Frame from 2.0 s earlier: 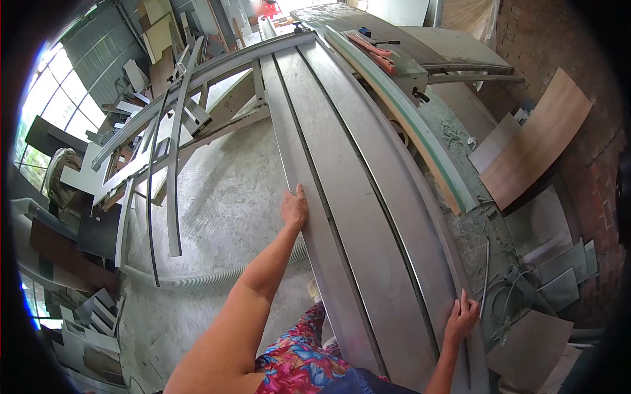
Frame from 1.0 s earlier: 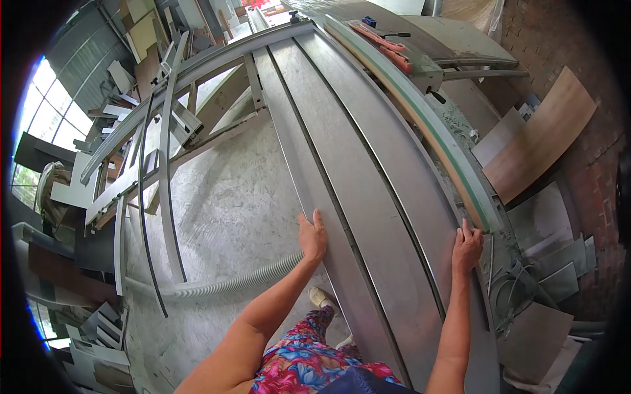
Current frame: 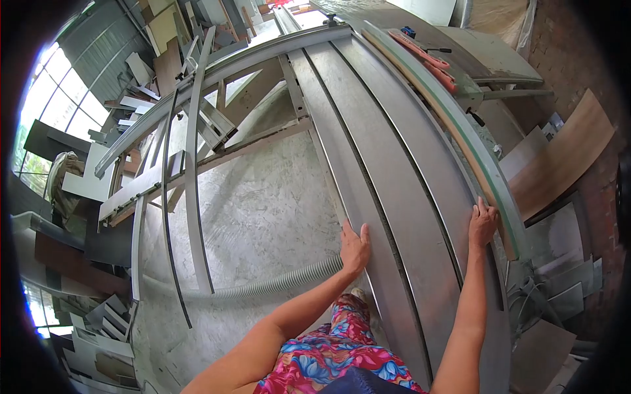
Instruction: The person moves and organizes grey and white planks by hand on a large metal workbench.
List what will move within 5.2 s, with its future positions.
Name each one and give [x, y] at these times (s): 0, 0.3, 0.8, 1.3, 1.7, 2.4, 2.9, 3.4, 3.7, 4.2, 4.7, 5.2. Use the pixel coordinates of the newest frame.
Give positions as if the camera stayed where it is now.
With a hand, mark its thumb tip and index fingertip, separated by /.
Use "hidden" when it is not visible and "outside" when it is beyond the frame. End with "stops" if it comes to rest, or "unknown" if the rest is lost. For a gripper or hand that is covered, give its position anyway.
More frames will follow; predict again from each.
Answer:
metal sliding saw table: [396, 187] [397, 181] [391, 171] [387, 163] [384, 157] [372, 134] [362, 114] [361, 108] [358, 106] [354, 100] [348, 88] [342, 80]
thin dark grey strip: [441, 143] [440, 140] [431, 129] [423, 116] [416, 109] [404, 93] [392, 77] [388, 70] [381, 63] [374, 56] [365, 47] [354, 40]
left hand: [364, 225]/[344, 219] [361, 213]/[340, 206] stops
right hand: [477, 207]/[481, 197] [475, 204]/[480, 194] [466, 187]/[471, 177] [455, 167]/[459, 160] [446, 155]/[451, 147] [434, 134]/[437, 125] [422, 115]/[429, 105] [425, 122]/[429, 115] [409, 103]/[412, 96] [397, 86]/[400, 80] [387, 73]/[390, 66] [377, 61]/[376, 56]

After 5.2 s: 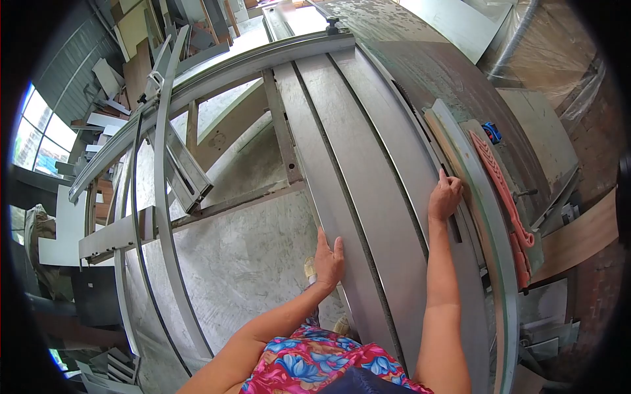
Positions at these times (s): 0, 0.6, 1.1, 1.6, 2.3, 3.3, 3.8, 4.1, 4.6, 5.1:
metal sliding saw table: [391, 222] [384, 203] [381, 200] [376, 185] [367, 175] [366, 157] [367, 156] [364, 153] [364, 147] [366, 162]
thin dark grey strip: [414, 126] [400, 104] [392, 98] [383, 84] [369, 70] [361, 56] [356, 52] [352, 50] [348, 42] [344, 48]
left hand: [340, 240]/[320, 227] [331, 210]/[313, 201] [320, 183]/[304, 177] [316, 168]/[299, 162] [313, 157]/[297, 150] [310, 148]/[297, 144] stops
right hand: [443, 181]/[444, 171] [427, 153]/[429, 141] [429, 149]/[428, 140] [407, 135]/[416, 124] [390, 121]/[408, 111] [391, 97]/[397, 96] [396, 90]/[398, 92] [385, 93]/[393, 92] [389, 85]/[395, 93] [422, 172]/[418, 185]

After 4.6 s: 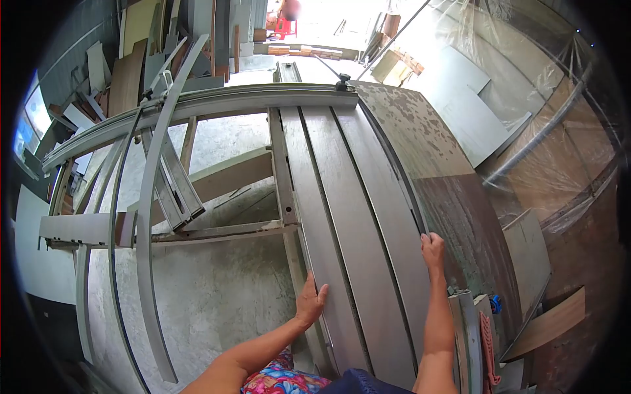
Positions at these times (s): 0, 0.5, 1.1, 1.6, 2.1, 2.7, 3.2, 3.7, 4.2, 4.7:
metal sliding saw table: [375, 286] [373, 302] [385, 364] [385, 364] [385, 364] [385, 364] [385, 364] [385, 364] [385, 364] outside
thin dark grey strip: [394, 158] [407, 206] [387, 347] [241, 366] [136, 319] [134, 274] [135, 264] stops
left hand: [326, 286]/[310, 270] [325, 291]/[307, 274] [406, 390]/[397, 374] [277, 388]/[257, 371] [161, 338]/[150, 323] [148, 329]/[138, 317] [151, 331]/[136, 318] [178, 345]/[154, 333] outside/[316, 389] outside
right hand: [423, 234]/[426, 244] [430, 353]/[423, 360] outside outside outside outside outside outside outside unknown

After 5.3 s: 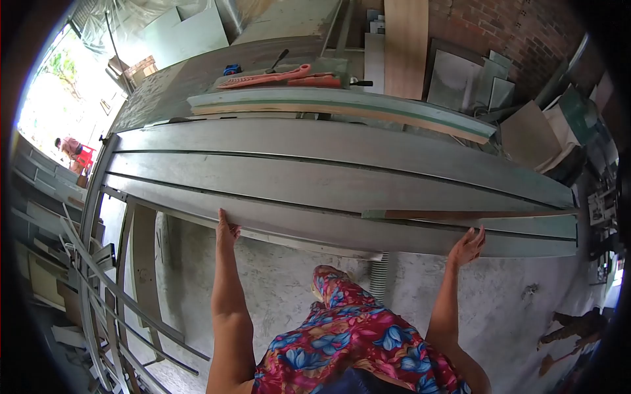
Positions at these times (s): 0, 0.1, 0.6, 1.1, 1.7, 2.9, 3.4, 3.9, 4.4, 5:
metal sliding saw table: [320, 185] [323, 185] [347, 183] [352, 190] [341, 190] [374, 184] [397, 186] [435, 185] [435, 185] [387, 185]
grey-green strip with brown edge: [483, 215] [483, 215] [483, 215] [517, 209] [505, 184] [507, 174] [490, 170] [484, 173] [467, 178] [457, 152]
left hand: [219, 206]/[233, 216] [222, 208]/[236, 217] [243, 210]/[255, 220] [255, 206]/[265, 219] [284, 206]/[294, 217] [367, 232]/[353, 248] [402, 232]/[385, 249] [474, 191]/[466, 179] [465, 177]/[454, 165] [373, 224]/[354, 248]
right hand: [473, 229]/[483, 225] [476, 228]/[485, 226] [490, 226]/[500, 223] [503, 221]/[505, 205] [483, 184]/[484, 176] [508, 182]/[512, 164] [530, 192]/[528, 184] [509, 180]/[507, 167] [541, 188]/[540, 182] [500, 175]/[500, 160]

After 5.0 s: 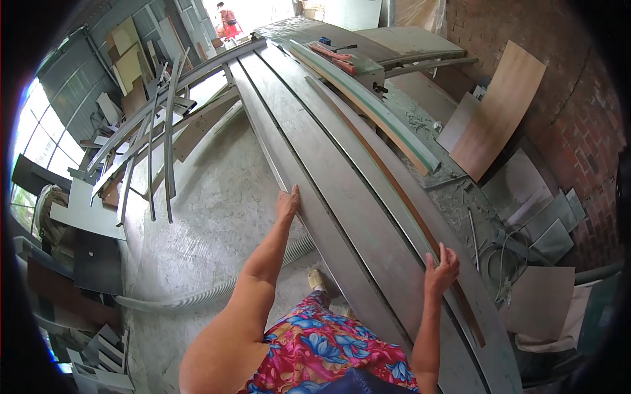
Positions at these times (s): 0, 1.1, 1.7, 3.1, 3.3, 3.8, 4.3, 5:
metal sliding saw table: [335, 177] [337, 177] [340, 190] [340, 195] [340, 198] [331, 177] stops
grey-green strip with brown edge: [406, 202] [407, 206] [407, 206] [378, 197] [379, 185] [371, 171] [379, 164] [365, 145]
left hand: [297, 185]/[281, 192] [298, 191]/[301, 209] [313, 223]/[314, 241] [335, 275]/[333, 286] [335, 277]/[332, 286] [298, 246]/[291, 251] [328, 202]/[324, 194] [367, 177]/[367, 153]
right hand: [427, 256]/[441, 245] [349, 308]/[345, 287] [382, 337]/[387, 320] [424, 276]/[431, 268] [419, 255]/[426, 248] [445, 282]/[459, 275] [458, 304]/[468, 299] [451, 277]/[461, 273]

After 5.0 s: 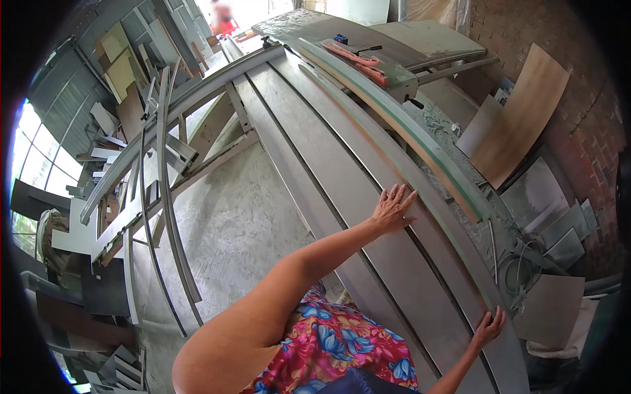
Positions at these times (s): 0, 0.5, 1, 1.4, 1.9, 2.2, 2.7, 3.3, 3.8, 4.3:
metal sliding saw table: [360, 202] [360, 202] [360, 202] [360, 202] [339, 171] [336, 166] [332, 163] [331, 160] [322, 146] [316, 134]
grey-green strip with brown edge: [412, 182] [402, 167] [389, 154] [377, 143] [372, 132] [368, 123] [360, 116] [354, 108] [338, 93] [327, 82]
left hand: [415, 220]/[414, 191] [418, 200]/[413, 173] [405, 187]/[400, 161] [387, 172]/[382, 145] [291, 151]/[272, 146] [291, 150]/[274, 145] [291, 150]/[274, 144] [288, 146]/[271, 140] [285, 141]/[269, 136] [283, 133]/[266, 128]
right hand: [491, 313]/[500, 307] [473, 284]/[481, 279] [454, 258]/[461, 249] [448, 244]/[455, 234] [445, 239]/[449, 229] [442, 234]/[446, 224] [433, 220]/[437, 212] [421, 201]/[424, 192] [396, 164]/[398, 154] [378, 136]/[380, 128]

